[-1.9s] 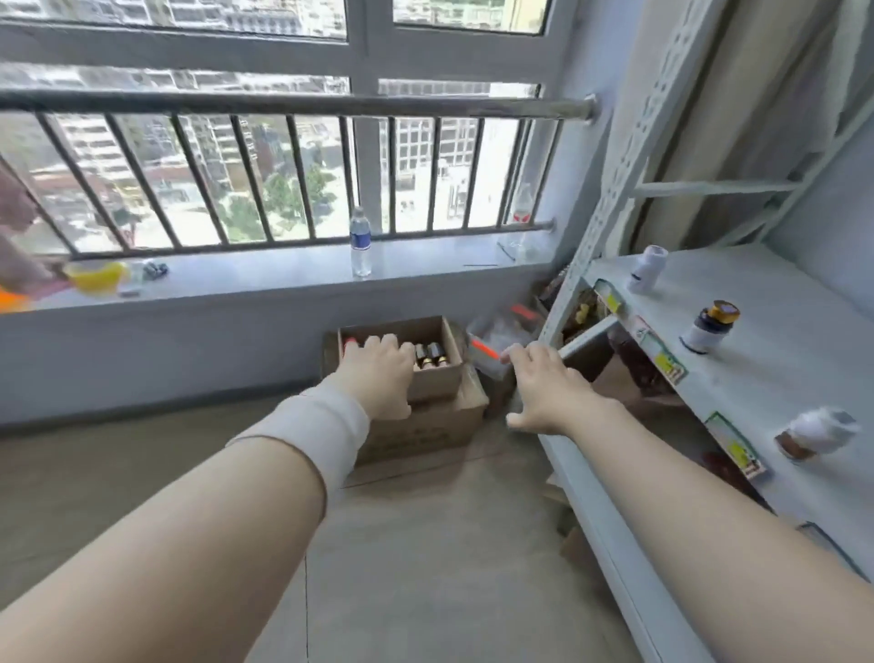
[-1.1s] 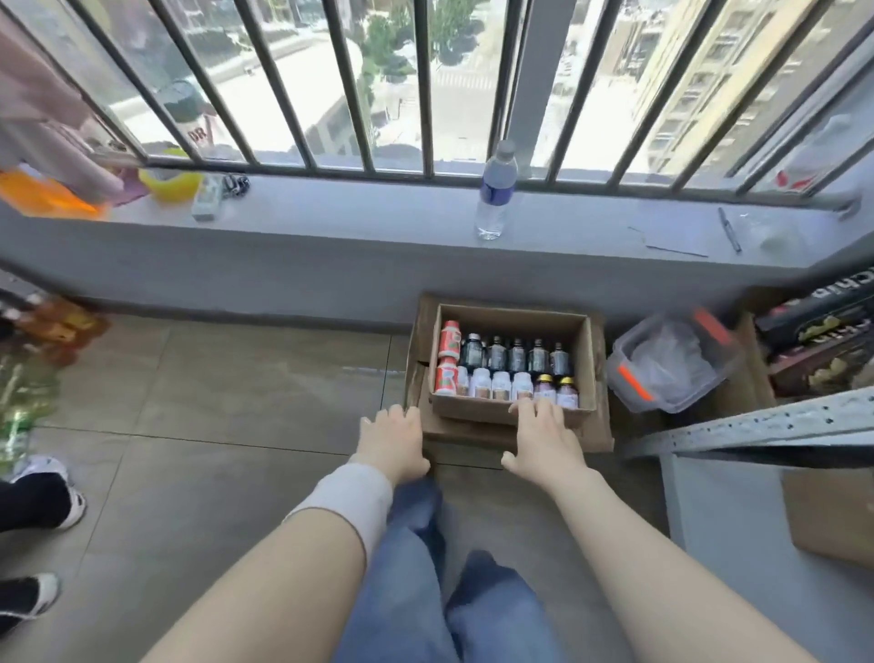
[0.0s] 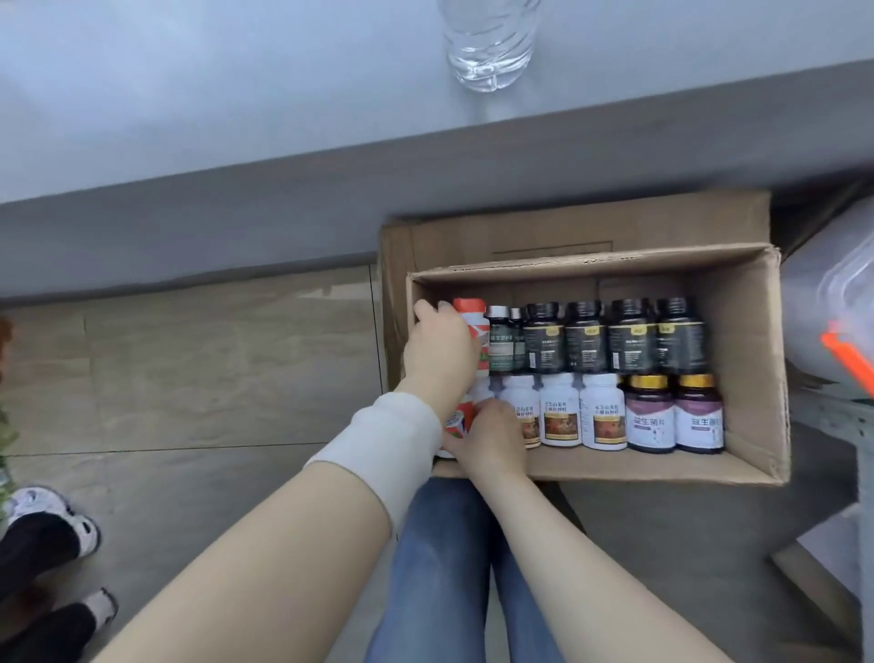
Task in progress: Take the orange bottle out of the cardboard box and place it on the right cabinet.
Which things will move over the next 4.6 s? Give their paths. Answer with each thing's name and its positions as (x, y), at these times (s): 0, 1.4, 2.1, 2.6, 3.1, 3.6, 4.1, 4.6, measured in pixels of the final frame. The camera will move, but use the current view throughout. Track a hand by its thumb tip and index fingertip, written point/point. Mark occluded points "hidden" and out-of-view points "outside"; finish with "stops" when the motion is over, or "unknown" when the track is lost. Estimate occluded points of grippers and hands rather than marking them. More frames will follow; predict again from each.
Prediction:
orange bottle: (457, 422) outside hidden hidden hidden hidden hidden hidden
right hand: (430, 427)/(475, 410) outside unknown

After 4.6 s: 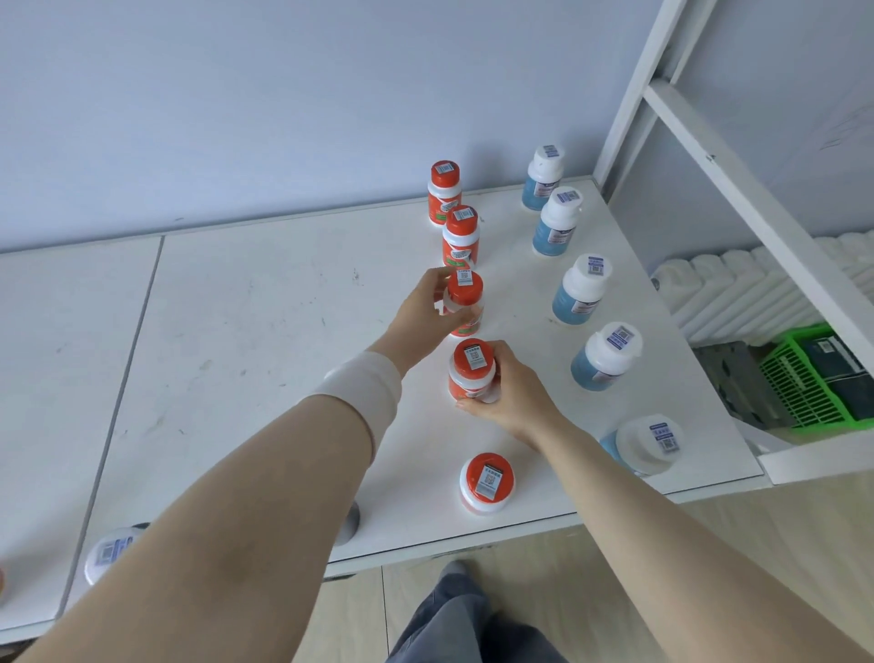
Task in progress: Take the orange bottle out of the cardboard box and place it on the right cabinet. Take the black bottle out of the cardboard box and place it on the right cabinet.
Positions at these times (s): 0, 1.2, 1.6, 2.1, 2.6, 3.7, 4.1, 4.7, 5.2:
right hand: (451, 404)/(469, 348) outside outside outside outside outside outside outside outside

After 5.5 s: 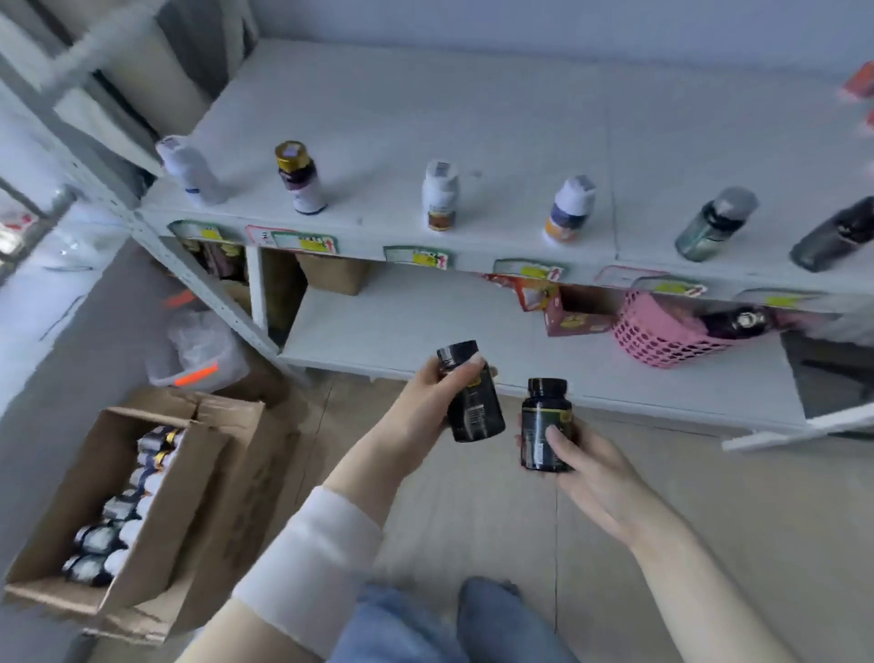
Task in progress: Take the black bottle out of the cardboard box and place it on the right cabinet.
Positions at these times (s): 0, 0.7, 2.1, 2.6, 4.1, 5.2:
black bottle: (470, 392) (873, 157) (787, 71) (784, 72) hidden hidden
black bottle: (546, 425) outside (812, 107) (795, 113) hidden hidden
left hand: (481, 357)/(483, 364) outside (811, 60)/(802, 49) (805, 65)/(795, 51) (326, 268)/(291, 204) (43, 535)/(25, 536)
right hand: (550, 436)/(524, 413) outside (796, 116)/(821, 92) (780, 124)/(805, 100) (452, 253)/(420, 177) (92, 476)/(81, 457)

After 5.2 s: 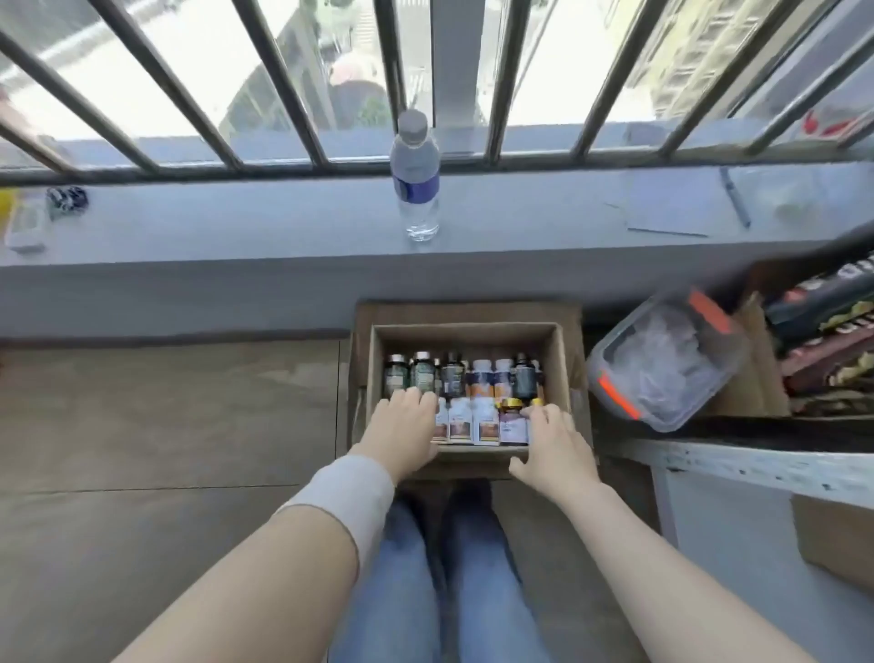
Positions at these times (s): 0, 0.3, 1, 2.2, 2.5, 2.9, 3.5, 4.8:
black bottle: (453, 375) (453, 375) (465, 363) outside hidden hidden hidden hidden
black bottle: (523, 376) (523, 376) (521, 372) outside hidden hidden hidden hidden
left hand: (437, 437)/(430, 403) (460, 379)/(440, 365) (473, 369)/(453, 352) outside unknown
right hand: (511, 454)/(524, 410) (507, 390)/(533, 375) (512, 382)/(538, 365) outside unknown

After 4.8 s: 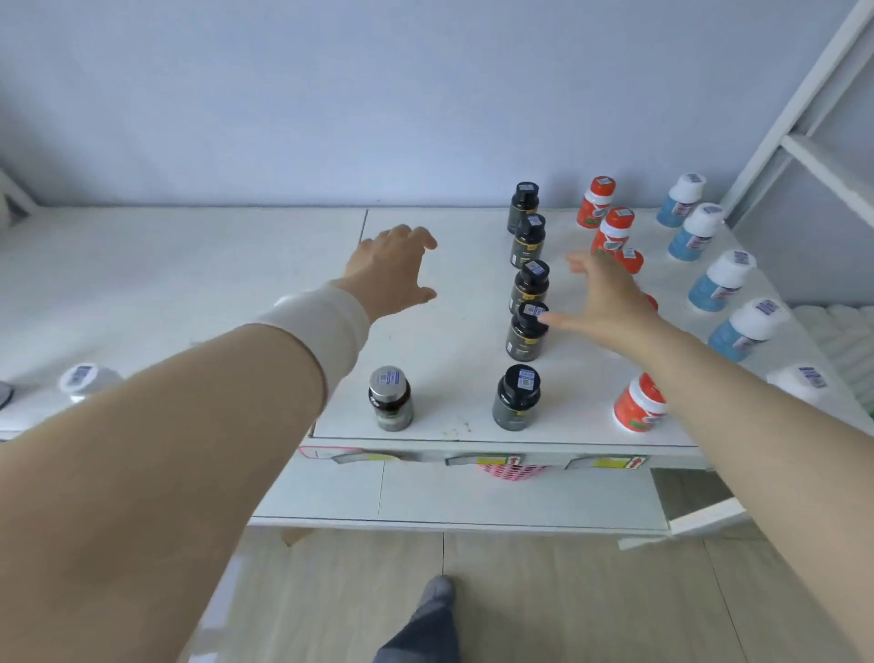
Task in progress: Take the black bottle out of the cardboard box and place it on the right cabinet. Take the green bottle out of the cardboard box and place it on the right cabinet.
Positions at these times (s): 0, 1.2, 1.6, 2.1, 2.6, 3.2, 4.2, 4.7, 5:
left hand: (437, 283)/(434, 235) outside outside outside outside outside outside outside outside
right hand: (536, 322)/(562, 261) outside outside outside outside outside outside outside outside

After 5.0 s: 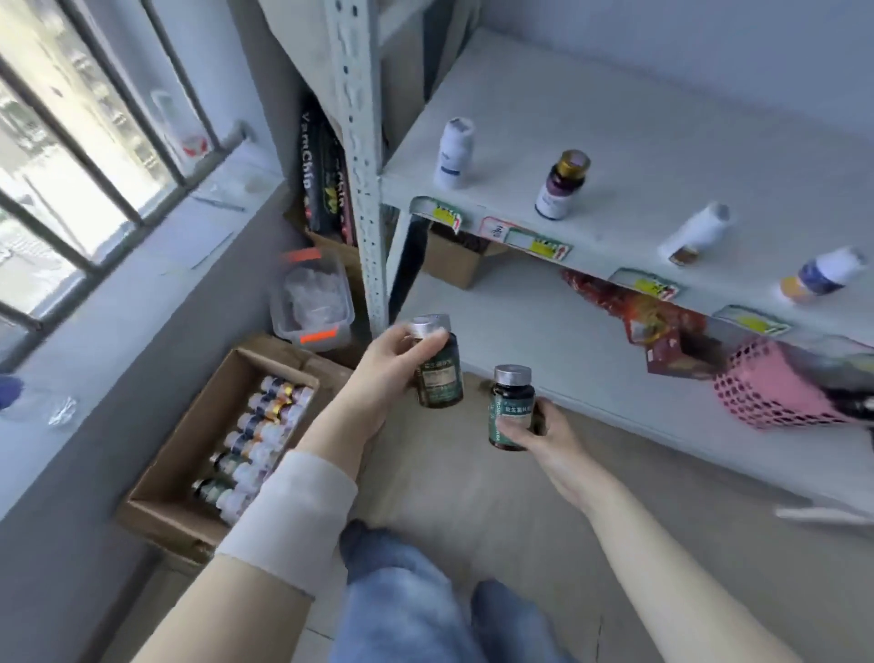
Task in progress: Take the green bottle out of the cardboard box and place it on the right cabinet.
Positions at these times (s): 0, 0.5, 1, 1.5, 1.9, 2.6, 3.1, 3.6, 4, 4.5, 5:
green bottle with silver cap: (437, 361) outside outside outside outside outside outside outside outside hidden hidden
green bottle with silver cap: (512, 407) outside outside outside outside outside outside outside hidden hidden hidden
left hand: (443, 331)/(445, 336) outside outside outside outside outside outside outside outside (580, 240)/(572, 178) (164, 549)/(121, 516)
right hand: (490, 425)/(503, 406) outside outside outside outside outside (870, 192)/outside outside outside (676, 232)/(676, 155) (287, 421)/(255, 366)

